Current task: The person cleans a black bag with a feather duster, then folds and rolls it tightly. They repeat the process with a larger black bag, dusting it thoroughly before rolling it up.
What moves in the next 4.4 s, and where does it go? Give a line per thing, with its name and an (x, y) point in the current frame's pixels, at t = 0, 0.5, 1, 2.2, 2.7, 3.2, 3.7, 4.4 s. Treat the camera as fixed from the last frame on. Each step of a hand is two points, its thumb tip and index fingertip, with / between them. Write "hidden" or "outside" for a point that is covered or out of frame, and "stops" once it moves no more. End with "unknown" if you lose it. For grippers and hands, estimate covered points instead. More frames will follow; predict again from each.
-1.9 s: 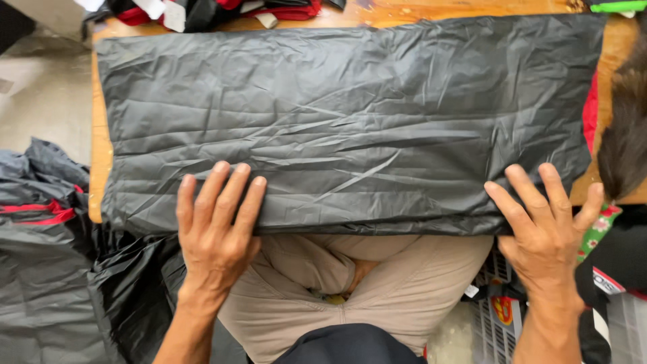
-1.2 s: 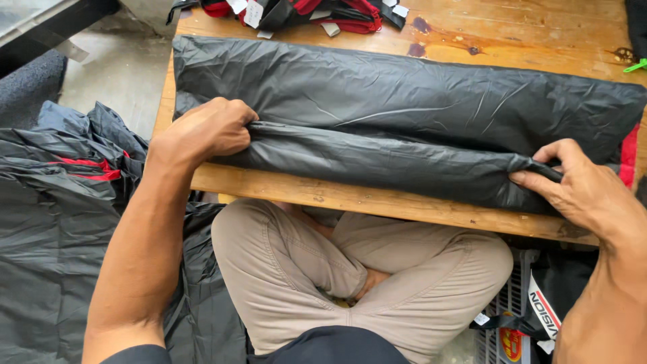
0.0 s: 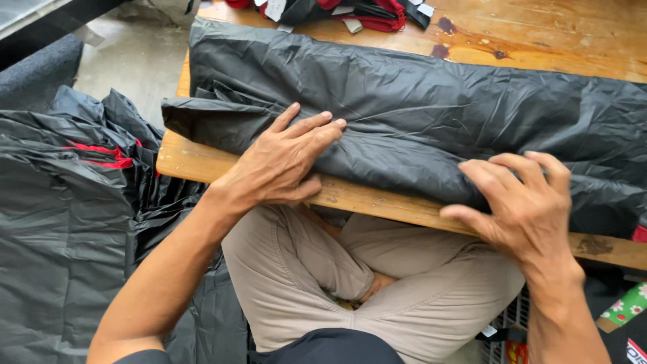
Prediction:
black fabric bag with red trim: (409, 131) (408, 144) (395, 166) (419, 155) (387, 148) (411, 148) (402, 151) (397, 147)
left hand: (315, 184)/(339, 142) (315, 157)/(297, 151) (315, 156)/(298, 148) (425, 132)/(406, 128) (454, 146)/(453, 116) (441, 145)/(446, 103) (443, 146)/(448, 106) (422, 157)/(429, 110)
right hand: (442, 207)/(469, 172) (488, 207)/(496, 185) (487, 221)/(519, 192) (486, 132)/(496, 138) (478, 128)/(485, 115) (444, 170)/(464, 122) (615, 162)/(633, 134) (407, 144)/(429, 89)

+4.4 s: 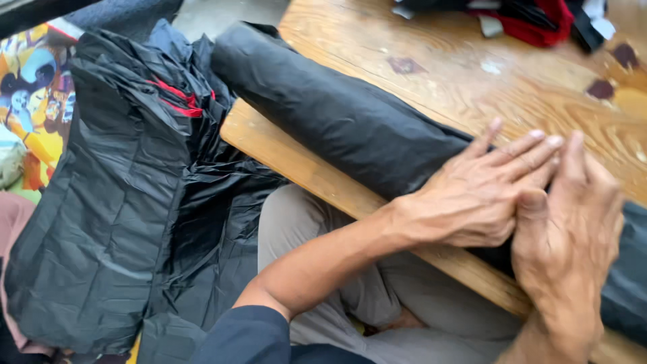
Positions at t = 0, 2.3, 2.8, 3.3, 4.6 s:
black fabric bag with red trim: (500, 197) (445, 171) (532, 205) (540, 210) (539, 202)
left hand: (526, 216)/(561, 162) (299, 88)/(290, 40) (520, 199)/(548, 150) (570, 207)/(576, 185) (555, 177)/(586, 142)

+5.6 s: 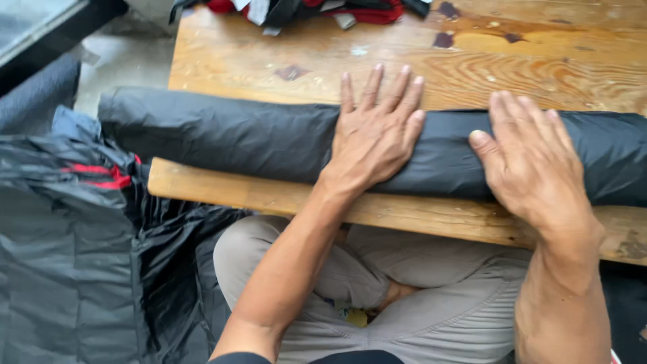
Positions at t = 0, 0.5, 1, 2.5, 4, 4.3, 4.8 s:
black fabric bag with red trim: (399, 150) (399, 152) (378, 148) (390, 144) (394, 117) (375, 125) (378, 145)
left hand: (423, 124)/(423, 85) (387, 138)/(393, 91) (199, 107)/(205, 72) (453, 142)/(458, 110) (446, 121)/(445, 112) (436, 129)/(447, 109) (474, 153)/(479, 136)
right hand: (475, 148)/(498, 102) (418, 125)/(436, 89) unknown

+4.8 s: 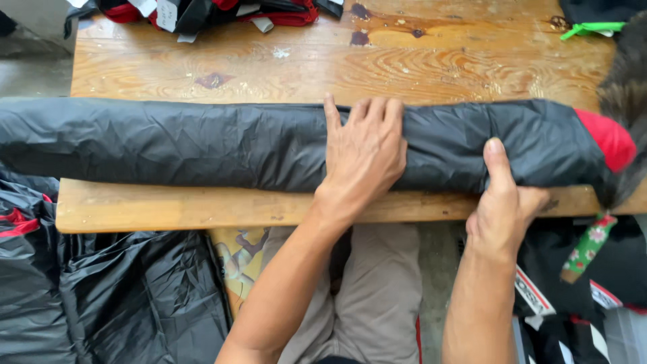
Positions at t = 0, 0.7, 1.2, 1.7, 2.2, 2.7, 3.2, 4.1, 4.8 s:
black fabric bag with red trim: (308, 145) (356, 149) (311, 146) (273, 125) (257, 149) (237, 153) (232, 152) (230, 155) (340, 95)
left hand: (396, 140)/(397, 123) (439, 133)/(421, 131) (413, 122)/(414, 101) (325, 80)/(357, 59) (196, 95)/(242, 57) (277, 135)/(276, 107) (274, 145)/(274, 126) (190, 174)/(175, 156) (276, 208)/(241, 176)
right hand: (494, 147)/(522, 142) (514, 155)/(559, 142) (450, 149)/(518, 125) (321, 167)/(301, 133) (336, 165)/(304, 149) (332, 118)/(368, 41) (287, 133)/(307, 83) (245, 148)/(252, 117) (273, 175)/(277, 148)

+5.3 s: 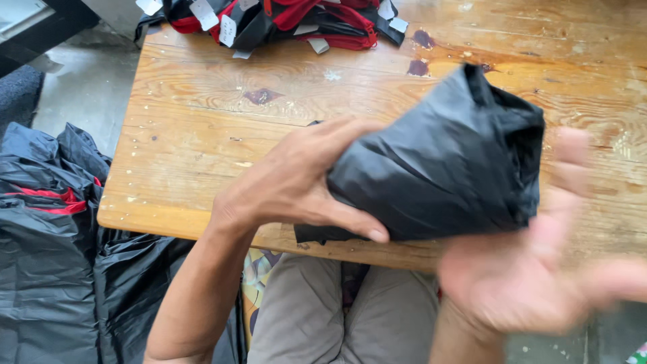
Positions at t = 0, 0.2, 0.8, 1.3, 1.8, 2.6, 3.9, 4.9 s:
black fabric bag with red trim: (425, 172) (422, 179) (416, 185) (400, 196) (500, 223) (373, 229) (377, 201) (381, 202)
left hand: (382, 246)/(392, 135) (395, 256)/(399, 137) (454, 193)/(392, 152) (440, 180)/(387, 152) (493, 284)/(522, 97) (371, 311)/(371, 233) (356, 156)/(352, 144) (376, 137)/(366, 165)
right hand: (596, 253)/(568, 172) (517, 209)/(558, 152) (535, 194)/(570, 147) (472, 149)/(455, 172) (531, 317)/(544, 249) (350, 344)/(381, 242) (370, 124)/(369, 141) (405, 122)/(413, 155)

